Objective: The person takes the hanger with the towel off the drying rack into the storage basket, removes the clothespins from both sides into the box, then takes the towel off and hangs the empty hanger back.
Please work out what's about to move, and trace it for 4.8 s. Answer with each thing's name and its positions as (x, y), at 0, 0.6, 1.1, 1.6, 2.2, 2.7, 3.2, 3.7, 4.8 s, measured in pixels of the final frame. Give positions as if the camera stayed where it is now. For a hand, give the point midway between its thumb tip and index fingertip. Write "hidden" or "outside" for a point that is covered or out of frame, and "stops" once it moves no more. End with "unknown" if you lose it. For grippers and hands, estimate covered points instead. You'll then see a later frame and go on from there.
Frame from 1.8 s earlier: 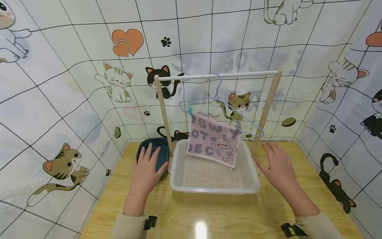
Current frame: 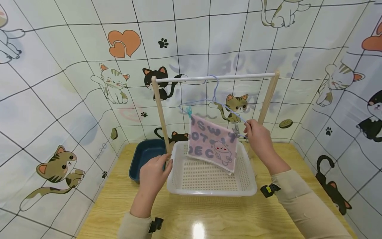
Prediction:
light blue wire hanger: (215, 103) (216, 96) (218, 95) (218, 103) (216, 118) (213, 130) (215, 130) (213, 133) (210, 139)
pink patterned towel: (213, 143) (211, 141) (212, 140) (208, 150) (209, 162) (208, 169) (212, 170) (211, 171) (212, 174)
turquoise clothespin: (189, 112) (187, 109) (183, 108) (178, 115) (174, 131) (170, 143) (174, 148) (172, 154) (174, 159)
gray clothespin: (236, 129) (238, 127) (243, 128) (244, 138) (245, 149) (245, 157) (248, 159) (247, 161) (247, 163)
left hand: (174, 158) (174, 157) (172, 157) (171, 157) (171, 155) (170, 151) (173, 157) (171, 162) (172, 162)
right hand: (248, 124) (251, 120) (257, 124) (259, 132) (260, 143) (260, 150) (263, 151) (263, 154) (261, 157)

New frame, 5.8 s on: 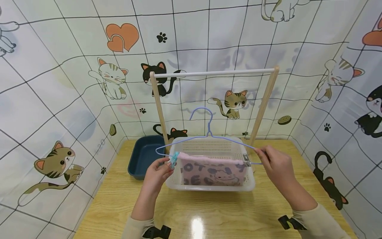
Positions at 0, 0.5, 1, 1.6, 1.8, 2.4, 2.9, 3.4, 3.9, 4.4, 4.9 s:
light blue wire hanger: (209, 136) (211, 135) (212, 134) (217, 133) (220, 131) (224, 130) (225, 129) (225, 128) (225, 129) stops
turquoise clothespin: (174, 159) (175, 158) (175, 160) (176, 161) (177, 160) (177, 160) (175, 160) (167, 158) (160, 159) (154, 156) (153, 161)
gray clothespin: (247, 160) (248, 160) (249, 160) (253, 161) stops
left hand: (172, 162) (177, 166) (175, 169) (175, 170) (176, 170) (174, 170) (173, 171) (167, 169) (161, 167) (158, 162) (152, 158)
right hand: (261, 153) (262, 152) (262, 151) (267, 151) (268, 150) stops

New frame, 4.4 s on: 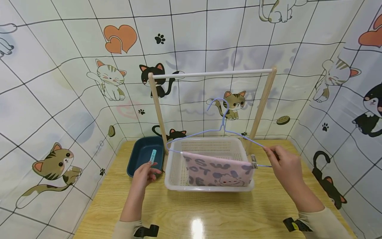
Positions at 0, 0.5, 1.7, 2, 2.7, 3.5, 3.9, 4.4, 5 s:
pink patterned towel: (218, 171) (218, 171) (216, 171) (215, 172) (212, 173) (212, 172) (210, 171) (204, 171) (204, 173)
turquoise clothespin: (153, 157) (152, 162) (150, 168) stops
gray clothespin: (254, 162) (254, 162) (252, 163) (251, 164) (249, 165) (249, 164) (247, 163) (241, 164) (240, 166)
left hand: (156, 163) (151, 159) (152, 156) (157, 157) (178, 162) (178, 163) (175, 161) (171, 160) (171, 160)

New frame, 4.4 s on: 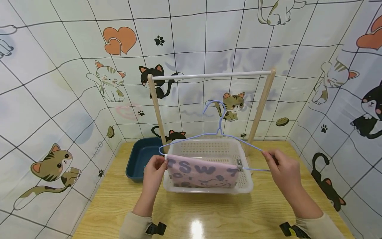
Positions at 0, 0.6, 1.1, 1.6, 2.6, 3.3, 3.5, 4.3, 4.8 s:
light blue wire hanger: (219, 135) (217, 137) (214, 138) (210, 142) (204, 145) (200, 146) (199, 147) stops
pink patterned towel: (202, 172) (202, 174) (202, 176) (202, 178) (196, 179) (192, 179) stops
gray clothespin: (240, 165) (238, 167) (236, 168) (233, 171) (228, 173) (225, 173) stops
left hand: (169, 161) (169, 161) (190, 166) (202, 172) (218, 173) (224, 174) stops
right hand: (267, 156) (265, 158) (262, 159) (259, 161) (252, 164) (249, 164) stops

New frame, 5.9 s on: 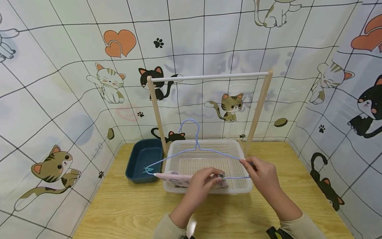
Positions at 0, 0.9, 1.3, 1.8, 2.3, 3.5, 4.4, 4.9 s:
light blue wire hanger: (197, 149) (200, 147) (201, 146) (204, 145) (205, 143) (207, 143) (208, 142) (211, 141)
pink patterned towel: (189, 181) (198, 179) (198, 179) (200, 178) (199, 177) stops
gray clothespin: (219, 176) (205, 168) (196, 165) (178, 163) (159, 160) (147, 158) hidden hidden
left hand: (225, 177) (209, 170) (197, 166) (178, 159) (165, 159) (147, 154) (157, 155) (164, 157)
right hand: (245, 165) (247, 164) (247, 164) (250, 162) (252, 163) (254, 162) (254, 162) (257, 162)

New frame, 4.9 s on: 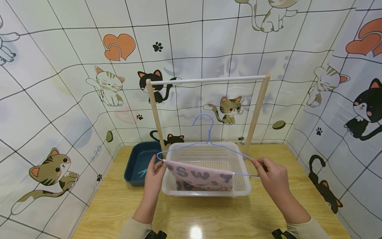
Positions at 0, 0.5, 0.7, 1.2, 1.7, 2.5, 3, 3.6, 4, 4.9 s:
light blue wire hanger: (209, 143) (213, 140) (213, 138) (214, 136) (214, 133) (217, 131) (216, 132) (215, 133) (216, 132) (219, 131)
pink patterned towel: (200, 177) (201, 175) (203, 174) (208, 174) (210, 174) (211, 175) (210, 176) (205, 176) (200, 173) (196, 170)
left hand: (163, 159) (167, 161) (169, 161) (182, 170) (189, 175) (186, 179) (188, 178) (191, 173) (189, 172) (176, 160)
right hand: (256, 164) (258, 162) (258, 160) (258, 159) (258, 157) (259, 157) (259, 157) (259, 157) (261, 156) (264, 155)

